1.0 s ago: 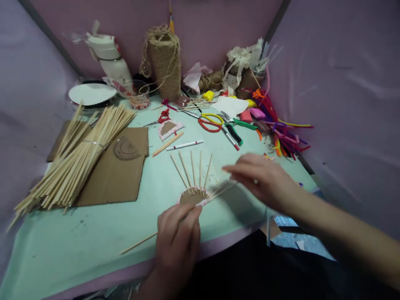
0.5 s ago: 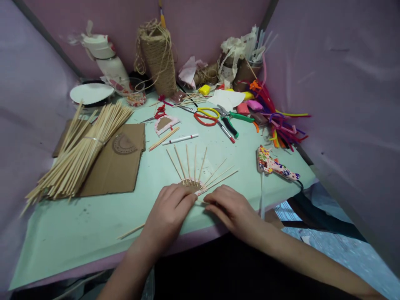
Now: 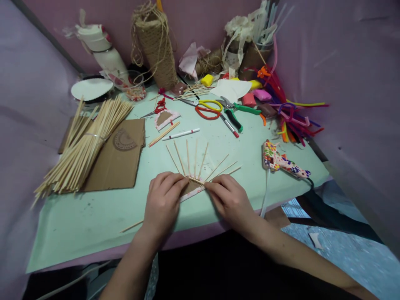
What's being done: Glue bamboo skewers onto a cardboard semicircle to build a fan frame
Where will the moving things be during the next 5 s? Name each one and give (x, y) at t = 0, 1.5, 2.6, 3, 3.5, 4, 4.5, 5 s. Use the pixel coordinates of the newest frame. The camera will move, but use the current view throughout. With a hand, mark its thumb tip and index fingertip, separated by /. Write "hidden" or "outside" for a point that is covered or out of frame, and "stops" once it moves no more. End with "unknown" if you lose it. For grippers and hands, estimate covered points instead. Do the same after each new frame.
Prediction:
short bamboo skewer: (199, 182) (199, 183) (201, 184) (200, 184) (201, 184) (206, 188) stops
left hand: (183, 185)/(189, 180) (186, 193)/(192, 180) (189, 199)/(197, 181) (192, 203)/(200, 182) (203, 205)/(207, 186) (206, 206)/(207, 188) (211, 207)/(206, 188) (211, 207)/(205, 187)
right hand: (210, 189)/(203, 186) (207, 191)/(203, 190) (207, 190)/(204, 191) (208, 192)/(204, 190) (219, 196)/(213, 191) (233, 168)/(229, 161) (176, 113)/(175, 117) (168, 124)/(168, 128)

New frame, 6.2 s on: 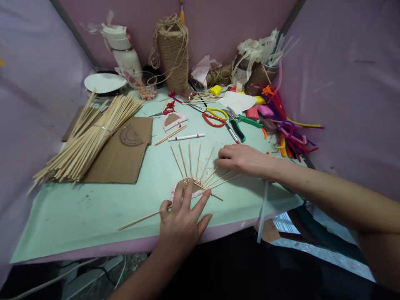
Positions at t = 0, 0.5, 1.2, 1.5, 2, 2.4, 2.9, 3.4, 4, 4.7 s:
floral hot glue gun: (273, 176) (273, 176) (273, 176) (273, 176) (273, 176) (273, 170) (280, 165) (229, 176) stops
short bamboo skewer: (211, 174) (210, 174) (210, 173) (213, 169) (184, 213) (217, 228) (208, 216) stops
left hand: (208, 209)/(208, 191) (208, 209)/(207, 190) (208, 208)/(208, 190) (207, 209)/(207, 191) (201, 211)/(215, 213) (200, 218)/(205, 214) (193, 207)/(201, 196) (191, 206)/(197, 195) stops
right hand: (222, 163)/(220, 168) (224, 163)/(217, 165) (223, 158)/(221, 160) (228, 150)/(228, 153) (224, 223)/(220, 221) (275, 181)/(274, 164) (278, 173)/(267, 172) (222, 185)/(240, 198) (219, 183)/(239, 196) (218, 185)/(237, 195)

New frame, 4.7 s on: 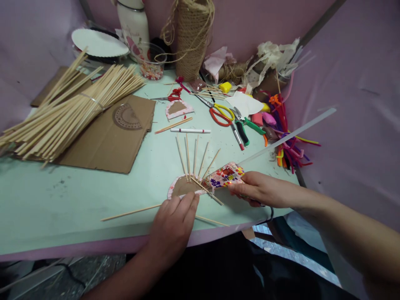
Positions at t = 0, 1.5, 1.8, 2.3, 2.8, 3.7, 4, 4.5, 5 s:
floral hot glue gun: (229, 177) (284, 176) (283, 172) stops
short bamboo skewer: (208, 220) (223, 184) (234, 197) (241, 158) (214, 177) (211, 178) (211, 177) (211, 177) (222, 171)
left hand: (190, 208)/(197, 194) (233, 200)/(238, 218) (245, 204)/(240, 226) (223, 216)/(227, 203) (192, 206)/(201, 196) (203, 208)/(205, 190) (210, 214)/(205, 189) stops
right hand: (226, 187)/(241, 199) (285, 181)/(280, 164) (251, 209)/(236, 205) (250, 163)/(239, 168) (230, 169)/(218, 172) (221, 172)/(213, 174) (220, 173)/(213, 173) (221, 171)/(214, 170) (230, 195)/(223, 191)

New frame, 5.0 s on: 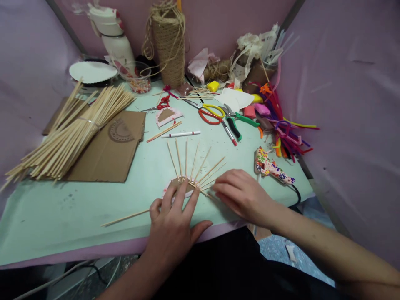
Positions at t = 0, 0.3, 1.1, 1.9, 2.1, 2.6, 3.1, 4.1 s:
short bamboo skewer: (211, 170) (211, 170) (202, 177) (198, 174) (198, 175) (198, 174) (198, 174) (203, 175)
right hand: (219, 192)/(213, 189) (212, 203)/(207, 199) (209, 169)/(209, 173) (203, 173)/(208, 174) (204, 173)/(208, 174) (205, 173)/(209, 173) (205, 173)/(209, 173) (209, 173)/(210, 169)

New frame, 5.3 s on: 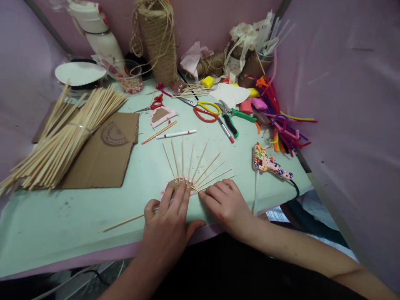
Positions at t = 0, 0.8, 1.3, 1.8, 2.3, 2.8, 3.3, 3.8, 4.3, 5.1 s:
short bamboo skewer: (196, 189) (196, 188) (196, 187) (195, 187) (196, 188) (195, 189) (195, 188) (196, 189) (196, 190) (196, 202)
left hand: (195, 212)/(190, 187) (196, 212)/(189, 188) (195, 212)/(190, 191) (195, 212)/(190, 192) (196, 213)/(190, 192) (194, 213)/(188, 190) (193, 213)/(188, 190) (192, 207)/(185, 185) (183, 198)/(181, 181) (188, 203)/(196, 192)
right hand: (203, 200)/(200, 194) (205, 198)/(201, 194) (207, 198)/(201, 192) (208, 197)/(200, 188) (209, 198)/(201, 186) (208, 198)/(200, 188) (208, 197)/(201, 190) (210, 200)/(200, 191) (211, 200)/(200, 190) (226, 150)/(218, 153)

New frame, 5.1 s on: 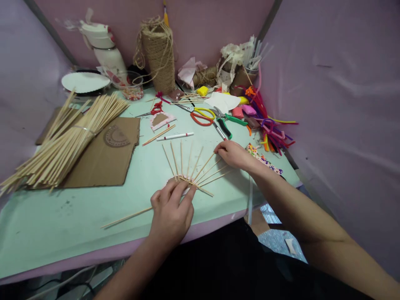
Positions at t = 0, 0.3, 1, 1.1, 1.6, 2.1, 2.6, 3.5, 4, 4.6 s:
short bamboo skewer: (199, 187) (199, 187) (199, 187) (199, 187) (199, 187) (199, 187) (199, 187) (199, 187) (199, 187) (188, 187)
left hand: (188, 198)/(196, 187) (189, 198)/(196, 186) (192, 201)/(196, 188) (192, 201)/(197, 188) (176, 199)/(182, 192) (180, 202)/(188, 190) (182, 201)/(188, 190) (183, 202)/(188, 191) stops
right hand: (221, 150)/(214, 153) (216, 150)/(217, 156) (210, 156)/(216, 153) (210, 158)/(215, 154) (209, 159)/(213, 157) (210, 158)/(213, 155) (209, 159)/(213, 155) (209, 160)/(213, 156) (210, 154)/(214, 155) (203, 201)/(196, 190)

